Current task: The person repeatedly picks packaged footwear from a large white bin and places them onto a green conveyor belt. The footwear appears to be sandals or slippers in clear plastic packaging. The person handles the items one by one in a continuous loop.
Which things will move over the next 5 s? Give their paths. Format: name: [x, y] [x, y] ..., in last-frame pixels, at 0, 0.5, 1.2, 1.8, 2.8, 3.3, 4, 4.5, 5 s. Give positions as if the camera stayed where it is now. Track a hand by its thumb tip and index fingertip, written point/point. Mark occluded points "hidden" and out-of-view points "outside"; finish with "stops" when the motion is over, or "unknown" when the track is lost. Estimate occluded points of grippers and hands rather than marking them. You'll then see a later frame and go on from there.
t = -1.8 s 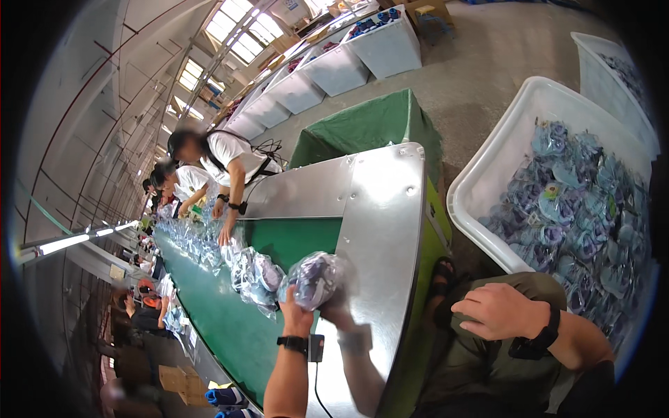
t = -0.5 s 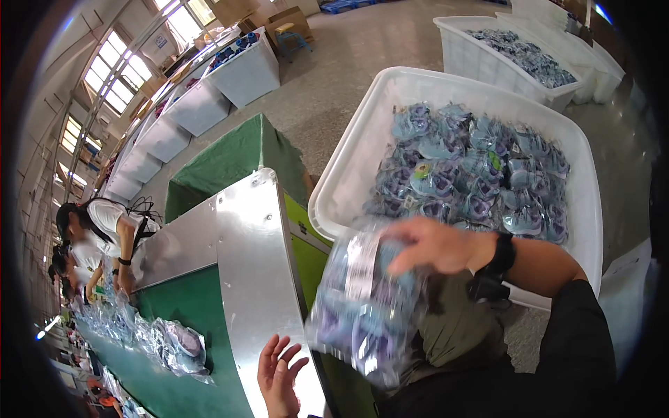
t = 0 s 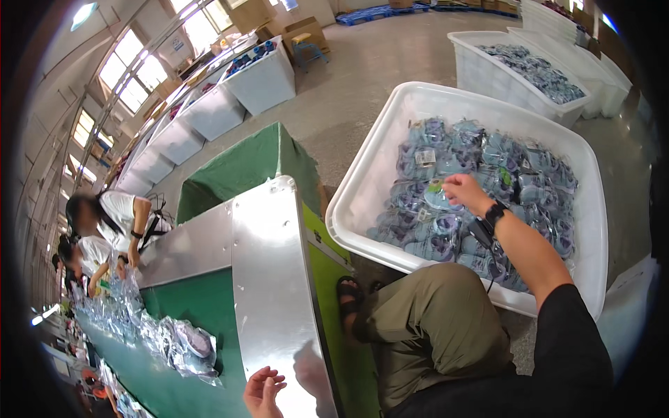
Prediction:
bagged blue and purple shoes: [194, 348] [200, 343] [213, 344] [260, 344] [390, 243] [406, 203] stops
bagged black and red shoes: [166, 340] [166, 340] [166, 340] [166, 340] [166, 340] [166, 340] [199, 343] [249, 363] [250, 361]
left hand: [270, 380]/[267, 369] [211, 360]/[196, 358] [227, 365]/[196, 364] [253, 368]/[227, 362] [309, 367]/[308, 345] [247, 374]/[248, 368] [190, 358]/[189, 362] [244, 380]/[223, 374] [238, 377]/[221, 371]
right hand: [442, 185]/[443, 185] [413, 259]/[404, 253] [403, 326]/[389, 315] [403, 332]/[389, 320] [436, 208]/[418, 201] [431, 227]/[425, 226] [408, 326]/[393, 312] [408, 332]/[393, 317] [409, 337]/[395, 323]

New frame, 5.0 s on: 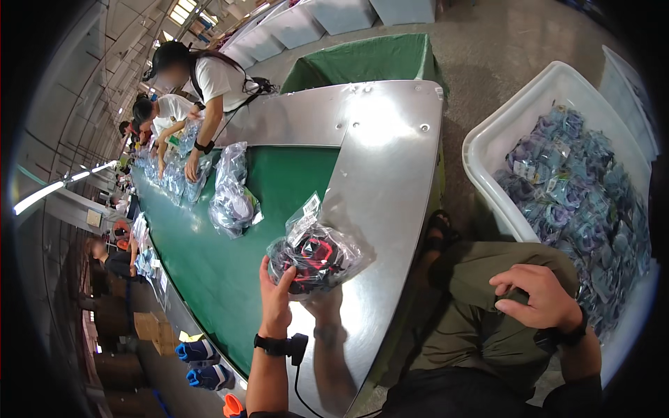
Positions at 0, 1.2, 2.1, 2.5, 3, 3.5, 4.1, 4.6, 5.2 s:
bagged black and red shoes: [314, 257] [439, 235] [382, 146] stops
bagged blue and purple shoes: [233, 210] [233, 210] [233, 210] [248, 214] [265, 212] [314, 243] [448, 309] [567, 337] [531, 194]
left hand: [289, 270]/[271, 255] [398, 272]/[398, 251] [305, 202]/[292, 192] [240, 223]/[228, 230] [271, 239]/[255, 232] [284, 257]/[278, 245] [360, 304]/[376, 256] [437, 329]/[447, 281] [348, 271]/[357, 263]
right hand: [501, 307]/[497, 285] [488, 286]/[482, 265] [502, 303]/[501, 280] [502, 300]/[500, 276] [500, 300]/[498, 277] [499, 305]/[497, 282] [537, 277]/[521, 259] [544, 302]/[524, 282] [534, 210]/[538, 203]

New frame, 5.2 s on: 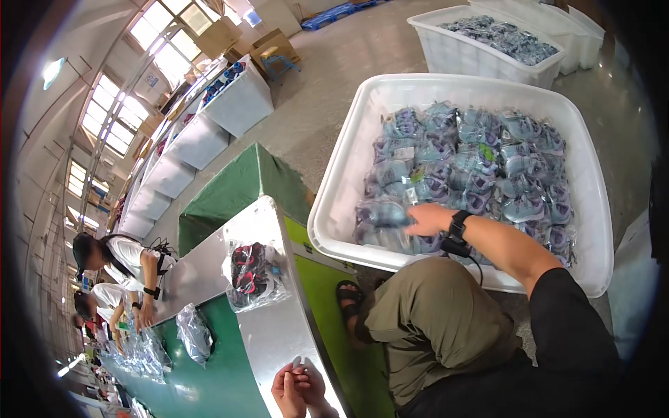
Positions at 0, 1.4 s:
bagged blue and purple shoes: [389, 223] [317, 258]
right hand: [405, 228]/[409, 217] [353, 294]/[330, 280]

